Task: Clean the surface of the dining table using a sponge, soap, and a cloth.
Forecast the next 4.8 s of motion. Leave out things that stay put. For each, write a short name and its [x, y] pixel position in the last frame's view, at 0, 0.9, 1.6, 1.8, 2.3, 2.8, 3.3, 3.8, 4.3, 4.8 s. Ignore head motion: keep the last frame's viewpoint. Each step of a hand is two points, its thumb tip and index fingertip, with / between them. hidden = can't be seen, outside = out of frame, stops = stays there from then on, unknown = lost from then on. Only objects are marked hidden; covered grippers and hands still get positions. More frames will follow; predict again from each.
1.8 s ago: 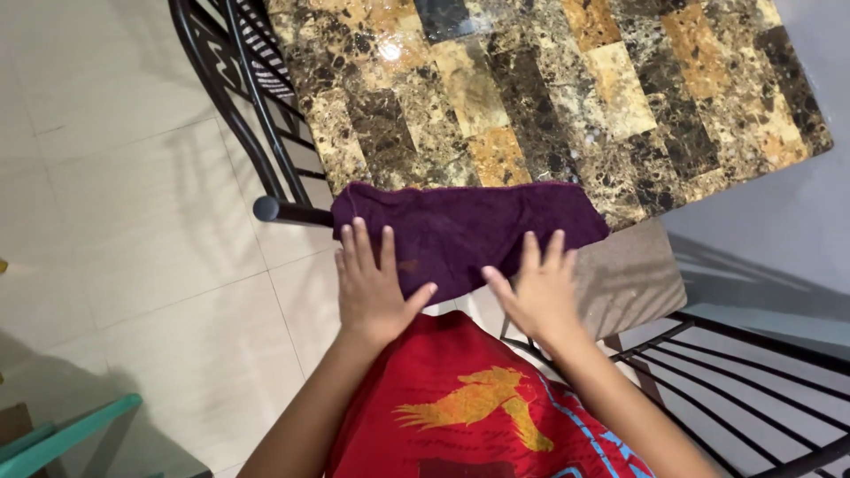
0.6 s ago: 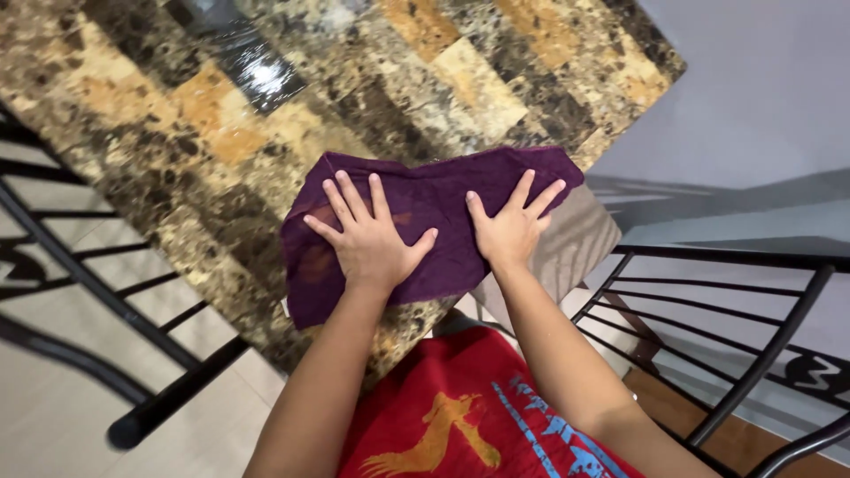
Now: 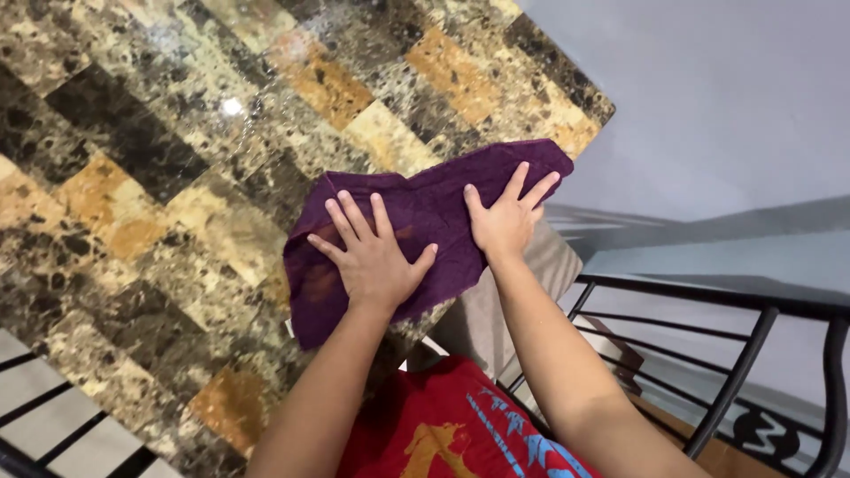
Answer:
purple cloth: [428, 228] [503, 130] [499, 99] [496, 93] [481, 68] [472, 118] [438, 80] [401, 30] outside [345, 4]
left hand: [433, 246]/[369, 194] [514, 146]/[465, 102] [509, 123]/[473, 86] [503, 114]/[467, 79] [502, 113]/[466, 79] [469, 158]/[402, 115] [449, 109]/[370, 72] [419, 52]/[339, 24] [400, 15]/outside [408, 26]/outside
right hand: [467, 189]/[526, 163] [540, 87]/[598, 64] [499, 46]/[544, 10] [482, 37]/outside [465, 31]/outside [483, 92]/[533, 45] [433, 31]/outside outside outside [337, 9]/outside

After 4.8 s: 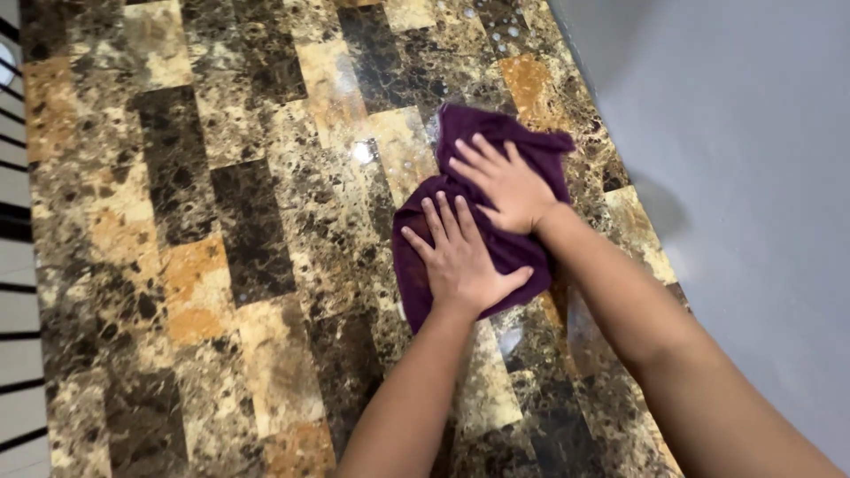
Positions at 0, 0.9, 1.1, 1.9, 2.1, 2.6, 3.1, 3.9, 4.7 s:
purple cloth: [481, 215] [331, 434] [271, 477] [188, 471] [183, 462] [172, 458] [81, 456] [58, 300] [35, 171]
left hand: [530, 270]/[450, 198] outside/[255, 428] outside outside/[62, 413] outside outside outside outside outside
right hand: [472, 208]/[454, 159] [334, 440]/[334, 358] [272, 475]/[299, 384] [192, 456]/[284, 404] [160, 477]/[230, 436] [122, 472]/[231, 419] outside/[106, 402] outside/[65, 226] outside/[18, 112]

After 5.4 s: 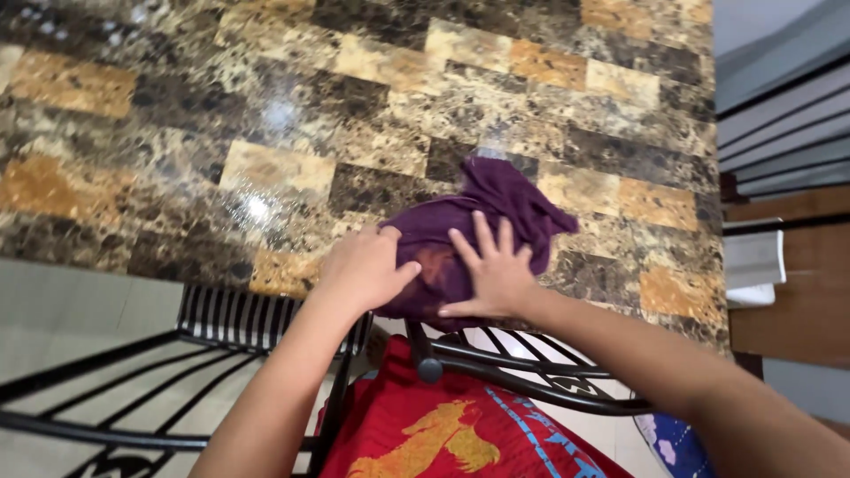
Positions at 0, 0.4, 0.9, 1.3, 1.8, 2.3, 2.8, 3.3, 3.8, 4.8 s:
purple cloth: [471, 239] [506, 245] [516, 209] [497, 118] [427, 66] [400, 107] [425, 190] [450, 271] [382, 286] [152, 267]
left hand: [415, 266]/[390, 236] [469, 276]/[440, 257] [491, 249]/[460, 179] [490, 165]/[445, 111] [447, 111]/[390, 67] [425, 143]/[365, 92] [432, 238]/[396, 177] [334, 287]/[307, 258] [218, 280]/[164, 264] [173, 291]/[119, 293]
right hand: [444, 318]/[455, 230] [504, 253]/[552, 210] [521, 171]/[590, 147] [488, 80]/[544, 38] [405, 44]/outside [395, 107]/[370, 77] [430, 223]/[422, 168] [476, 302]/[437, 276] [417, 298]/[378, 321] [190, 303]/[161, 296]

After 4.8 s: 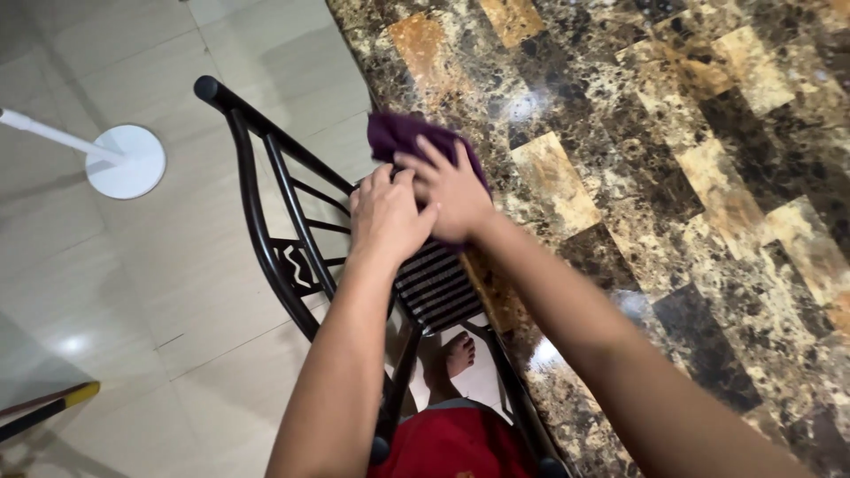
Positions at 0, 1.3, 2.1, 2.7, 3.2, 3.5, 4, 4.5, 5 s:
purple cloth: [428, 170] [449, 225] [372, 118] outside outside outside outside outside outside
left hand: [436, 207]/[407, 171] [361, 207]/[337, 147] [107, 148]/[97, 105] outside outside outside outside outside outside
right hand: [420, 214]/[409, 190] [437, 270]/[426, 233] [359, 148]/[352, 127] [288, 22]/outside outside outside outside outside outside

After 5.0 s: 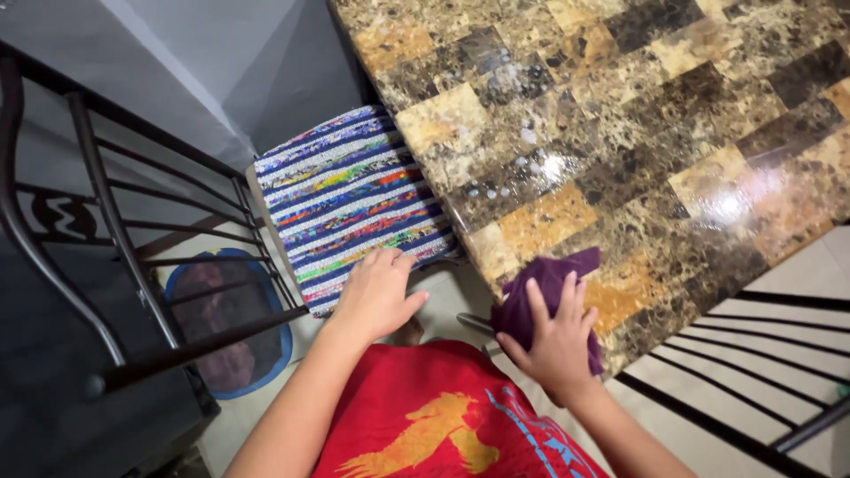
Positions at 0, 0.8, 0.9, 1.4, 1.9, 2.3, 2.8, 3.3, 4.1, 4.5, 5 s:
purple cloth: [547, 308] [449, 151] [433, 123] [363, 16] outside outside outside outside outside outside outside
left hand: [423, 296]/[410, 261] [400, 192]/[387, 161] [384, 171]/[371, 142] [328, 99]/[314, 75] [329, 7]/outside outside outside outside outside outside outside
right hand: [502, 339]/[530, 281] [426, 162]/[421, 120] [410, 133]/[404, 91] [343, 27]/outside outside outside outside outside outside outside outside

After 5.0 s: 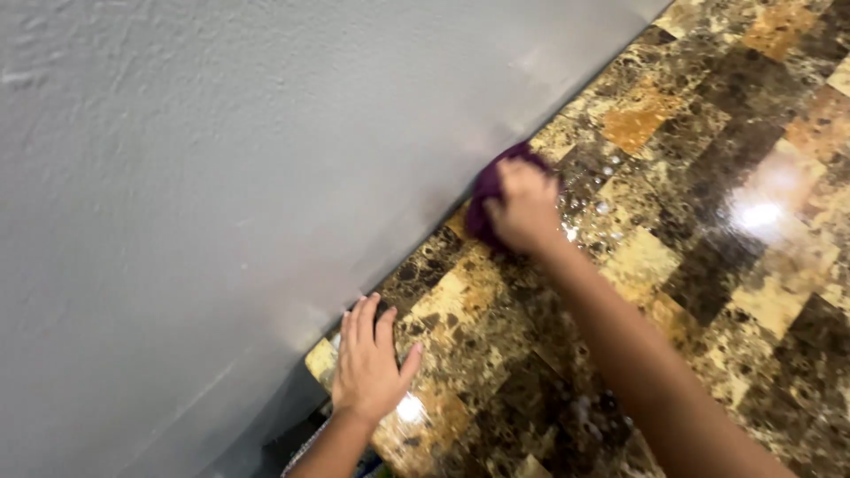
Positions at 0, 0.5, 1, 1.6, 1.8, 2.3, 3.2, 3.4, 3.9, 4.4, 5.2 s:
purple cloth: [507, 197] [474, 288] [633, 192] [495, 256] [482, 333] [678, 273] [667, 385] [744, 364] [555, 436] outside outside
left hand: [419, 340]/[387, 307] [417, 346]/[391, 311] [416, 346]/[388, 312] [414, 344]/[387, 309] [415, 346]/[387, 308] [417, 349]/[385, 309] [415, 350]/[382, 310] [417, 352]/[382, 314] [417, 355]/[385, 315] [421, 375]/[395, 345] outside
right hand: [489, 200]/[506, 160] [485, 308]/[466, 289] [643, 176]/[651, 134] [472, 273]/[480, 232] [465, 367]/[460, 322] [660, 268]/[677, 240] [640, 403]/[640, 369] [699, 356]/[715, 329] [529, 474]/[525, 437] outside outside

